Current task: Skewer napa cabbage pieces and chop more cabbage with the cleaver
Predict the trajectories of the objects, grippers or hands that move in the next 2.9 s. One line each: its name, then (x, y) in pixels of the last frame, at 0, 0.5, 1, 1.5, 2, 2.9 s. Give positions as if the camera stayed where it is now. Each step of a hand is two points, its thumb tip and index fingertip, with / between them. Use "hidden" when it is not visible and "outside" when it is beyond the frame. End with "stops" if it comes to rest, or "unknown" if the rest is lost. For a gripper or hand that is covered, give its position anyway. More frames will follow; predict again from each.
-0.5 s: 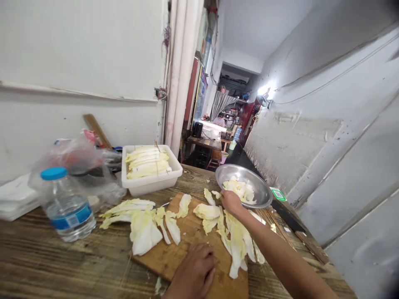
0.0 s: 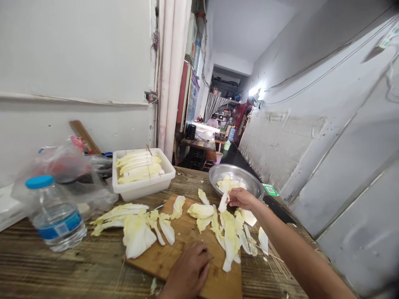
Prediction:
napa cabbage heart: (201, 211) (201, 211) (202, 211) (204, 205) (208, 206) (212, 207)
narrow white cabbage strip: (224, 201) (214, 218) hidden hidden hidden hidden
right hand: (224, 191)/(223, 193) (232, 203)/(230, 204) outside outside (227, 220)/(228, 212) (215, 211)/(216, 204)

